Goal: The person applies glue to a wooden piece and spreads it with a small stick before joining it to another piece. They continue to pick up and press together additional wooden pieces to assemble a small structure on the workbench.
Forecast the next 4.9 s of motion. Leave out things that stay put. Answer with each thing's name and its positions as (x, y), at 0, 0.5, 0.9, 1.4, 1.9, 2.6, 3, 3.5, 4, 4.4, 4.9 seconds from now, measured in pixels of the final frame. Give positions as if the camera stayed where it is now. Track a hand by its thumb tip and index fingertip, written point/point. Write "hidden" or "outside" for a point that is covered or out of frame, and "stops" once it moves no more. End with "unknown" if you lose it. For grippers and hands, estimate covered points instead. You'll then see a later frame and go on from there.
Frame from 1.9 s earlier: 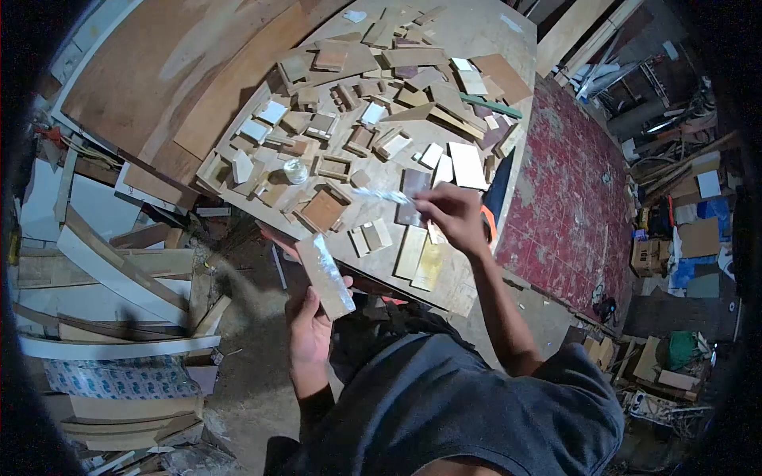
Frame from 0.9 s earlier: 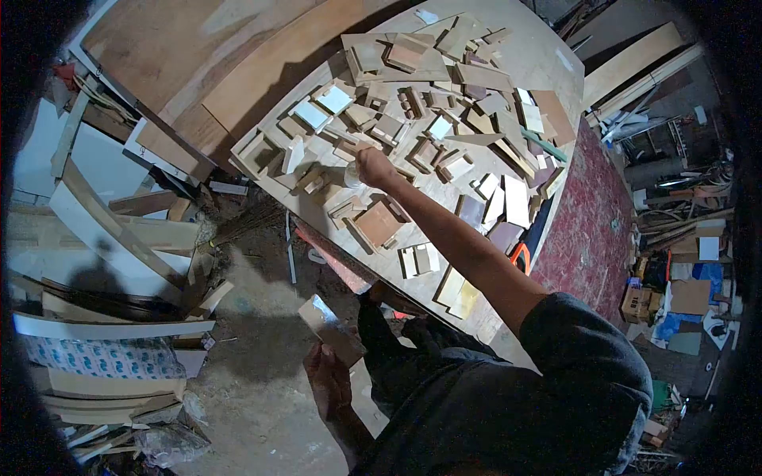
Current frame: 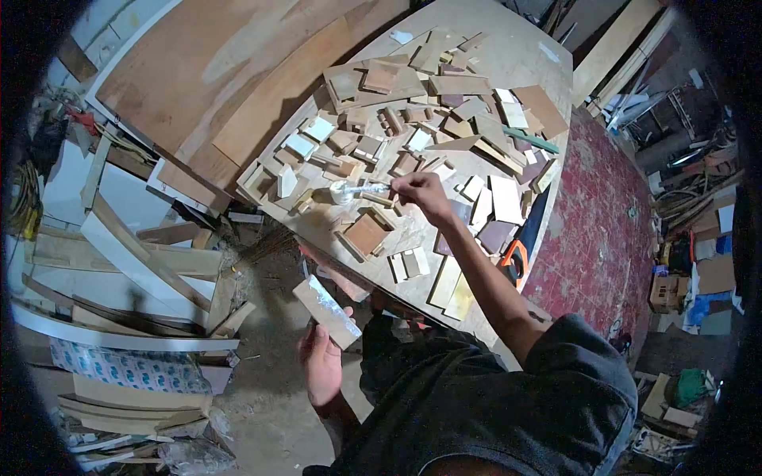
rectangular plywood strip: (327, 312) (485, 317) (559, 334) (573, 331) (585, 331) (592, 340) (587, 341) (588, 344) (592, 330) (603, 318) (601, 310)
glue-coated spreading stick: (363, 189) (520, 291) (578, 325) (584, 329) (587, 340) (595, 350) (590, 355) (597, 344) (596, 347) (600, 326) (597, 333)
left hand: (317, 326)/(327, 306) (473, 334)/(482, 312) (557, 351)/(554, 328) (571, 342)/(569, 328) (587, 337)/(579, 331) (589, 346)/(589, 339) (584, 346)/(584, 337) (586, 351)/(586, 342) (588, 335)/(590, 329) (600, 328)/(600, 318) (601, 324)/(597, 310)
right hand: (396, 186)/(394, 187) (557, 287)/(553, 280) (604, 316)/(604, 312) (603, 330)/(605, 327) (602, 348)/(605, 345) (610, 356)/(614, 353) (601, 364)/(609, 360) (609, 351)/(617, 349) (607, 355)/(614, 354) (618, 325)/(619, 323) (615, 327)/(615, 324)

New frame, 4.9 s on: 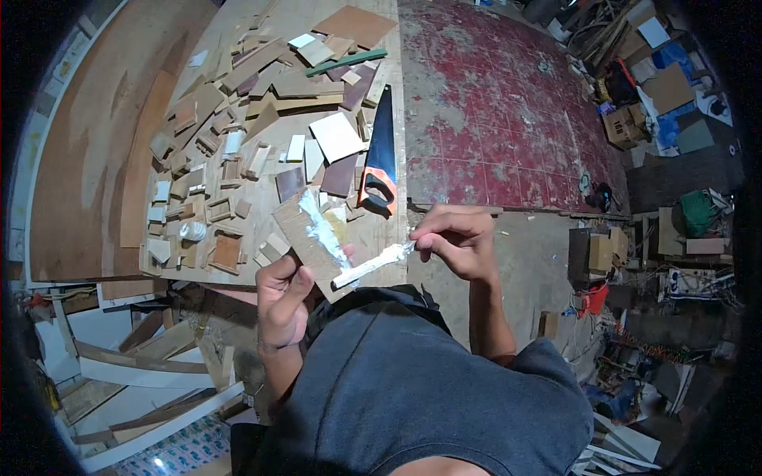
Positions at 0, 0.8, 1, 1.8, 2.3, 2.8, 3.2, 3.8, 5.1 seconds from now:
rectangular plywood strip: (316, 244) (315, 250) (314, 250) (324, 248) (327, 255) (319, 257) (314, 250) (318, 244) (314, 255)
glue-coated spreading stick: (374, 264) (379, 258) (372, 248) (386, 235) (381, 241) (375, 241) (379, 253) (374, 245) (369, 244)
left hand: (310, 268)/(327, 241) (310, 273)/(324, 250) (306, 275)/(319, 250) (312, 269)/(331, 240) (311, 273)/(334, 250) (308, 275)/(322, 257) (307, 269)/(319, 277) (312, 267)/(319, 244) (306, 273)/(316, 262)
right hand: (421, 237)/(418, 233) (424, 230)/(420, 229) (419, 225)/(415, 224) (438, 216)/(434, 215) (431, 222)/(428, 218) (424, 227)/(421, 224) (427, 230)/(424, 228) (418, 224)/(415, 224) (414, 225)/(411, 225)

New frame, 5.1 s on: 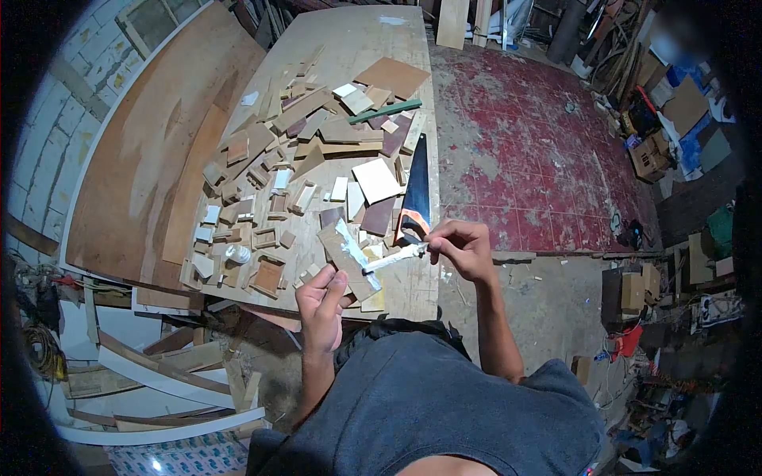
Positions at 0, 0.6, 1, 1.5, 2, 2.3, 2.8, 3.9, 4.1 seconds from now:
rectangular plywood strip: (349, 261) (351, 264) (348, 269) (349, 270) (353, 271) (356, 274) (356, 275) (353, 267) (342, 267)
glue-coated spreading stick: (395, 257) (386, 248) (379, 236) (378, 232) (388, 241) (384, 231) (387, 229) (389, 248) (388, 260)
right hand: (433, 242)/(430, 243) (422, 232)/(419, 232) (418, 219)/(416, 219) (416, 216)/(412, 215) (426, 226)/(425, 226) (424, 219)/(421, 220) (427, 217)/(424, 218) (425, 234)/(424, 233) (420, 244)/(419, 243)

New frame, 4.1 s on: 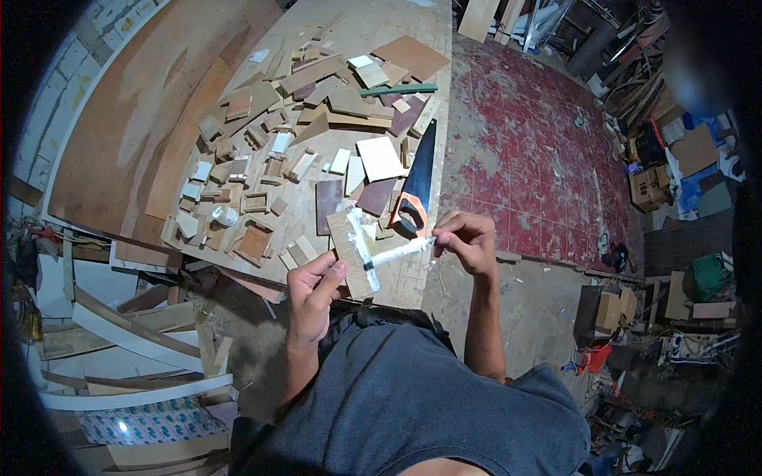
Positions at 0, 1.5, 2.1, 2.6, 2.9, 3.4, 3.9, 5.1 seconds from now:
rectangular plywood strip: (352, 253) (189, 298) (198, 314) (191, 304) (200, 282) (274, 264) (309, 273) (265, 281)
glue-coated spreading stick: (400, 251) (212, 210) (223, 210) (212, 213) (229, 226) (311, 228) (338, 219) (318, 264)
left hand: (340, 263)/(353, 258) (185, 307)/(191, 301) (193, 325)/(199, 322) (186, 315)/(189, 311) (193, 295)/(195, 287) (266, 275)/(277, 277) (301, 288)/(309, 279) (257, 297)/(265, 284)
right hand: (436, 239)/(435, 239) (208, 205)/(209, 203) (218, 204)/(221, 199) (221, 202)/(221, 203) (237, 206)/(240, 207) (342, 191)/(341, 200) (375, 182)/(371, 191) (341, 230)/(341, 233)

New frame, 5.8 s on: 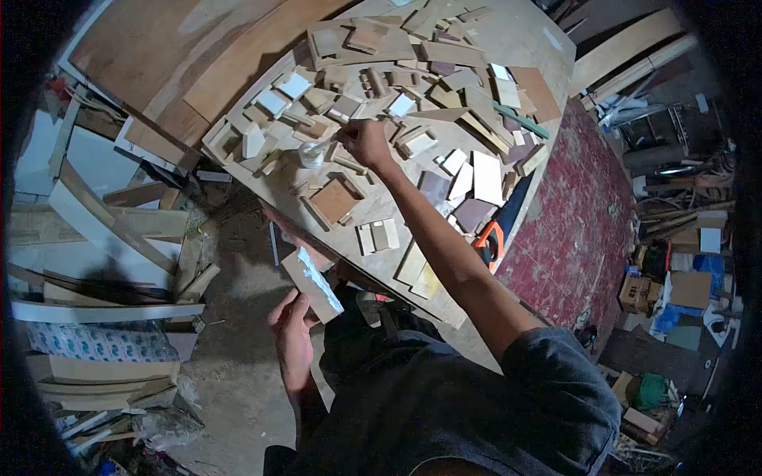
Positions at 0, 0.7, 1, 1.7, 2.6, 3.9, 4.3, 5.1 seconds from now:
rectangular plywood strip: (312, 284) (294, 268) (317, 250) (306, 265) (372, 265) (458, 264) (456, 262) (459, 269)
glue-coated spreading stick: (323, 145) (308, 152) stops
small wooden structure with pale panels: (377, 236) (377, 236) (377, 236) (377, 235) (431, 273) (474, 276) (478, 273) (488, 278)
left hand: (299, 296)/(299, 283) (286, 279)/(284, 269) (304, 260)/(304, 251) (294, 274)/(294, 263) (363, 274)/(367, 261) (460, 284)/(453, 280) (455, 278)/(450, 270) (456, 271)/(448, 254)
right hand: (337, 136)/(340, 133) (382, 157)/(390, 148) (375, 246)/(406, 223) (364, 244)/(398, 225) (434, 315)/(455, 240) (493, 297)/(502, 252) (491, 297)/(505, 250) (502, 311)/(524, 258)

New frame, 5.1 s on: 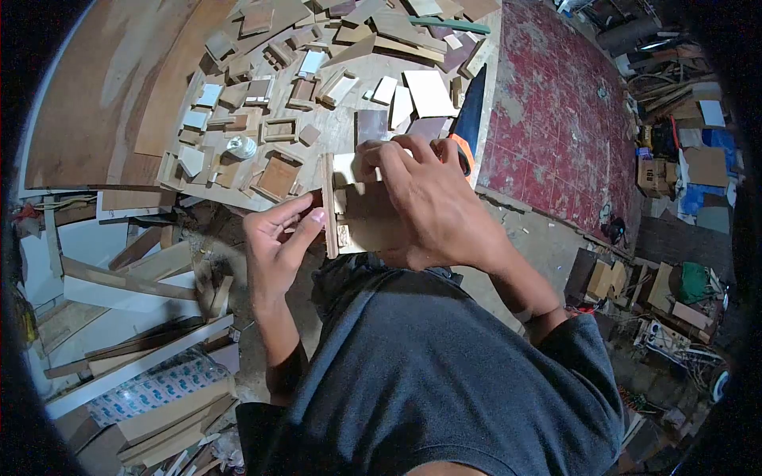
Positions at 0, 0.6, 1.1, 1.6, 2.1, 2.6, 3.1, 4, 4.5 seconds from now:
rectangular plywood strip: (329, 206) (325, 205) (326, 207) (323, 205) (321, 218) (331, 206) (336, 199) (343, 200) (349, 193)
small wooden structure with pale panels: (367, 203) (369, 204) (368, 207) (370, 204) (382, 216) (383, 216) (384, 218) (387, 224) (392, 220)
left hand: (318, 210)/(316, 194) (321, 220)/(317, 202) (329, 224)/(318, 223) (312, 227)/(300, 199) (300, 236)/(290, 183) (316, 222)/(307, 173) (312, 220)/(313, 175) (335, 270)/(323, 201) (343, 269)/(332, 194)
right hand: (406, 237)/(389, 165) (399, 241)/(384, 164) (403, 243)/(381, 169) (404, 249)/(389, 172) (408, 267)/(393, 148) (402, 265)/(396, 160) (399, 270)/(397, 166) (400, 280)/(378, 181) (403, 270)/(387, 176)

